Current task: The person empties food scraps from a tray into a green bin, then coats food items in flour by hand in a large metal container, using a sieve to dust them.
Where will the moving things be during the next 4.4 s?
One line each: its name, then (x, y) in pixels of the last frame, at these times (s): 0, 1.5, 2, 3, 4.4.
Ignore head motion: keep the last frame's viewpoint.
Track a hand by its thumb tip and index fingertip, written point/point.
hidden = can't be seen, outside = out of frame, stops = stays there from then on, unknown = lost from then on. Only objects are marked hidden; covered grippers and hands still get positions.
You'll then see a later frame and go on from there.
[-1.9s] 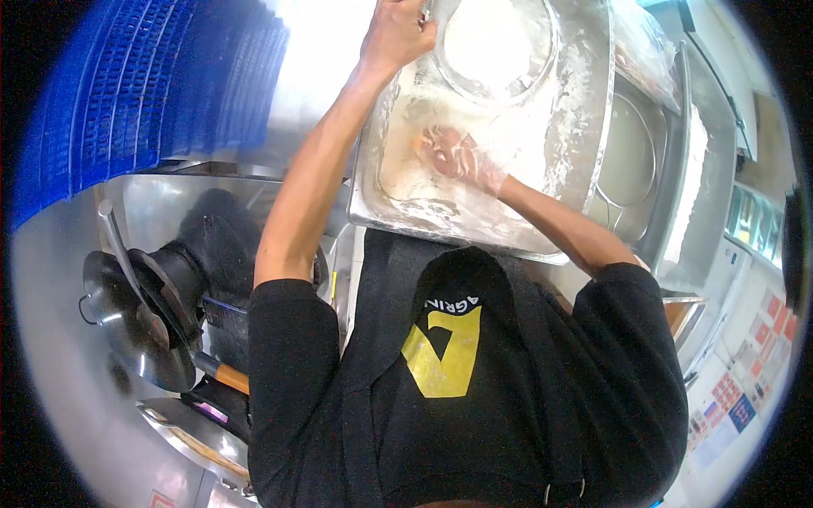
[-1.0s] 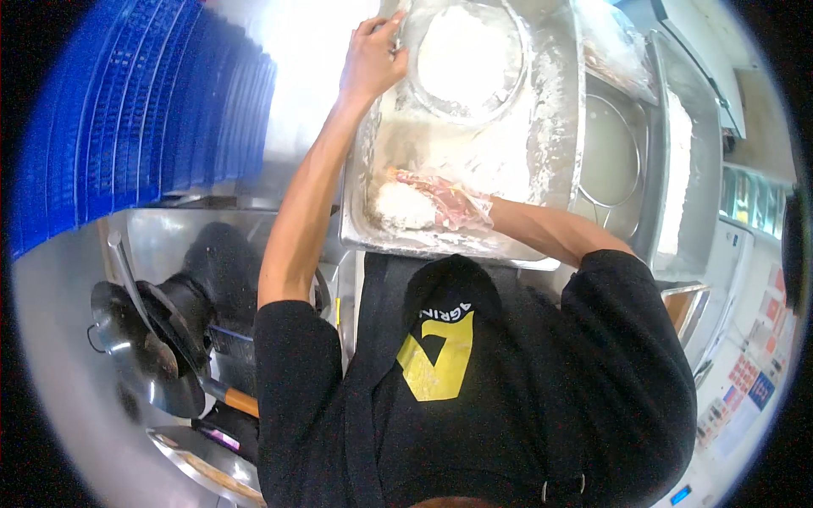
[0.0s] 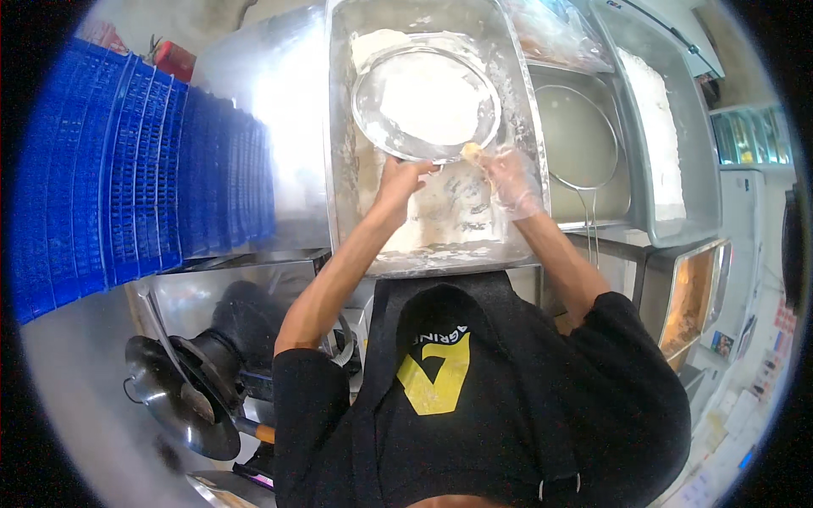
round metal flour sieve: (426, 104) (424, 63) (420, 76) (430, 65) (420, 81)
left hand: (431, 163)/(419, 148) (341, 193)/(321, 160) stops
right hand: (474, 159)/(478, 151) (477, 102)/(475, 108) (477, 100)/(476, 112) (483, 109)/(477, 117) (481, 84)/(468, 103)

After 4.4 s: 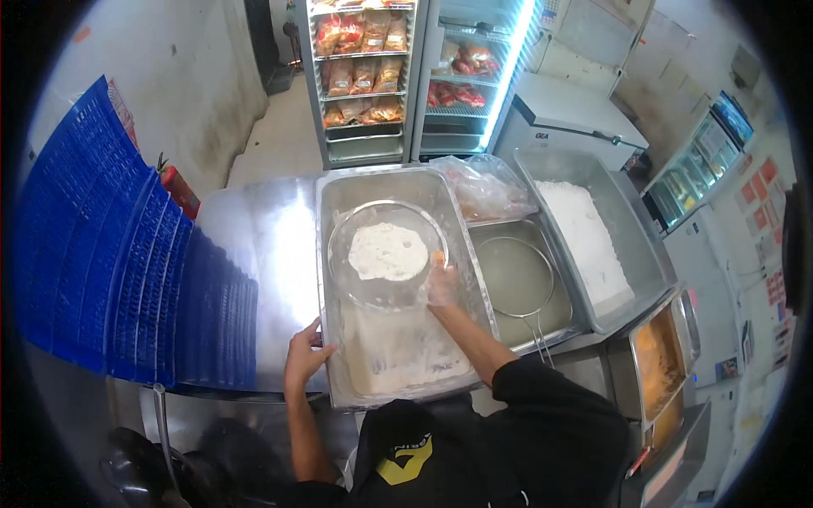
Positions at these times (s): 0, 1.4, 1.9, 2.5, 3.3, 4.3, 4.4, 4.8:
round metal flour sieve: (387, 254) (395, 242) (396, 242) (389, 260) (389, 268) (385, 265) (398, 246) (388, 271)
right hand: (434, 252)/(426, 268) (437, 254)/(435, 273) (442, 258)/(437, 278) (442, 256)/(435, 274) (441, 260)/(434, 277) (444, 257)/(437, 284) (456, 253)/(444, 275) (444, 261)/(436, 282)

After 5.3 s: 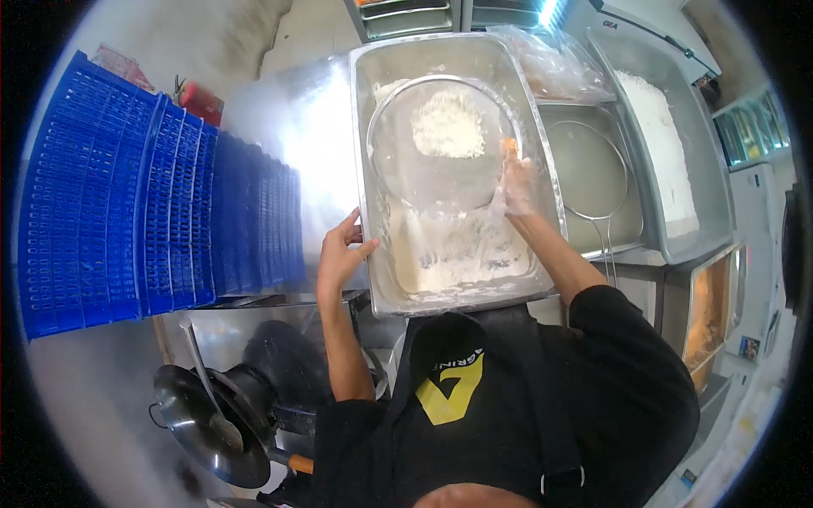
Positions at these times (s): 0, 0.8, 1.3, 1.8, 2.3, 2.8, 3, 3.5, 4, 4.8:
round metal flour sieve: (445, 142) (443, 131) (442, 134) (436, 148) (437, 148) (436, 149) (485, 65) (605, 19) (570, 31) (563, 51)
right hand: (510, 138)/(500, 162) (503, 145)/(497, 163) (508, 142)/(504, 169) (504, 142)/(496, 162) (505, 139)/(500, 169) (508, 139)/(503, 158) (562, 83)/(554, 98) (636, 35)/(645, 38) (606, 48)/(610, 38) (635, 69)/(627, 77)

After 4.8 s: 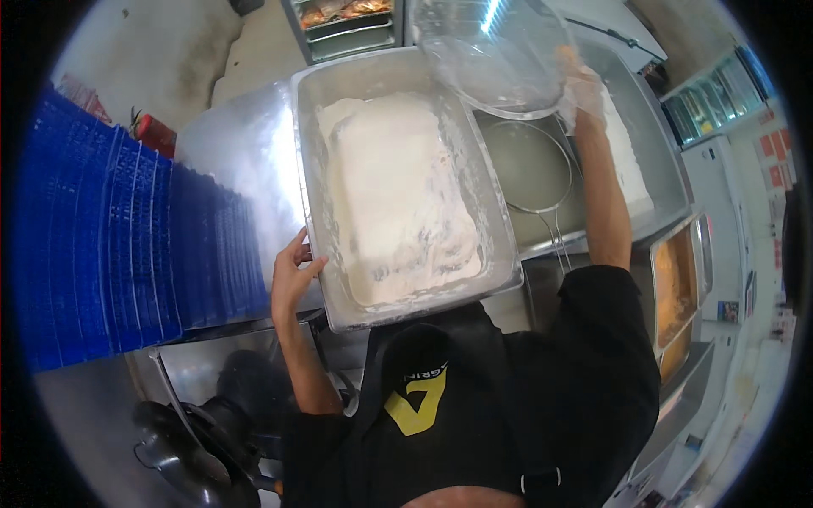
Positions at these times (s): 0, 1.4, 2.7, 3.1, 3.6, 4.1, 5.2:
round metal flour sieve: (493, 53) (622, 166) stops
clear plastic bag of flour: hidden hidden hidden hidden (349, 327) (349, 327) (418, 449)
left hand: (324, 261)/(306, 228) (531, 170)/(495, 132) (432, 93)/(419, 78) (430, 346)/(422, 311) (446, 404)/(433, 391) (459, 439)/(449, 428) (395, 428)/(384, 410)
right hand: (565, 60)/(559, 69) (464, 96)/(449, 97) (433, 129)/(447, 94) (502, 14)/(511, 12) (498, 13)/outside (375, 343)/(374, 326) (408, 426)/(418, 416)

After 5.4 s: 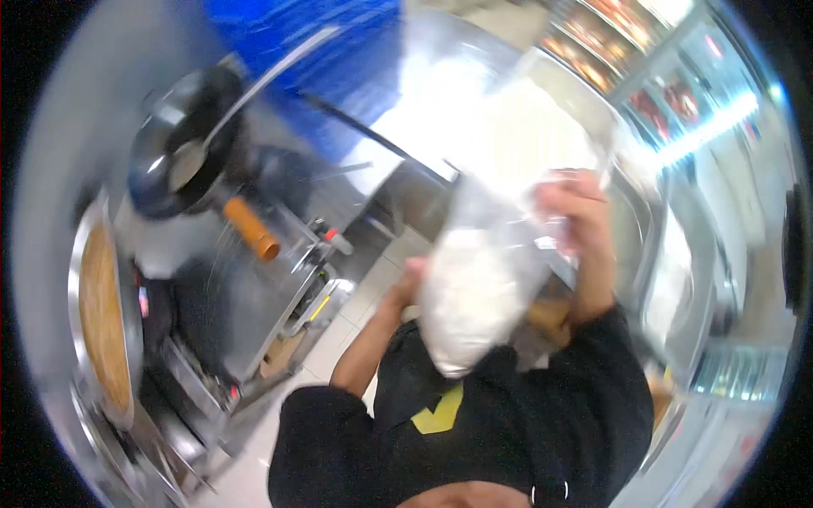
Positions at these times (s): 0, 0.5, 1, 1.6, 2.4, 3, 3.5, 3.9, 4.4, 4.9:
clear plastic bag of flour: (480, 279) (586, 179) (587, 160) (596, 151) (601, 150) (603, 153) (613, 129) (598, 130) (604, 127) (610, 133)
left hand: (434, 274)/(453, 247) (592, 232)/(576, 175) (587, 161)/(593, 161) (595, 154)/(611, 161) (595, 152)/(598, 124) (613, 136)/(606, 131) (581, 120)/(580, 89) (536, 136)/(536, 125) (548, 124)/(547, 117) (550, 127)/(545, 120)
right hand: (547, 191)/(538, 190) (653, 126)/(630, 125) (610, 131)/(606, 130) (627, 119)/(621, 114) (624, 130)/(622, 121) (624, 164)/(632, 163) (636, 123)/(643, 124) (649, 131)/(656, 132) (645, 137)/(649, 135) (655, 144)/(656, 142)

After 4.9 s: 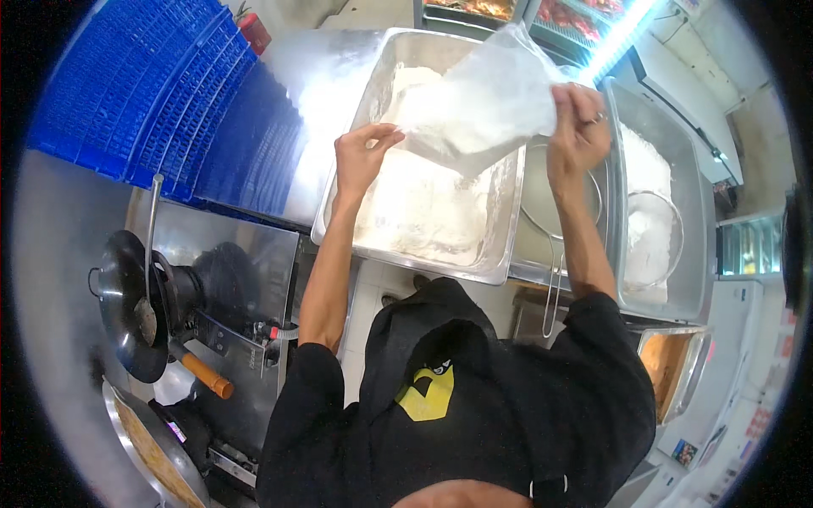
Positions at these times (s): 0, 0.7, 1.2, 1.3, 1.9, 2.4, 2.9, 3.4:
clear plastic bag of flour: (480, 104) (459, 118) (464, 106) (448, 120) (447, 117) (457, 111) (465, 108) (491, 81)
left hand: (406, 133)/(399, 126) (385, 142)/(378, 136) (380, 144)/(375, 136) (379, 144)/(374, 137) (365, 143)/(360, 135) (379, 135)/(371, 121) (369, 137)/(343, 113) (312, 352)/(292, 339)
right hand: (547, 91)/(548, 87) (528, 98)/(532, 89) (534, 95)/(536, 87) (529, 98)/(530, 87) (509, 103)/(517, 97) (532, 109)/(535, 105) (564, 103)/(562, 101) (556, 93)/(544, 89)

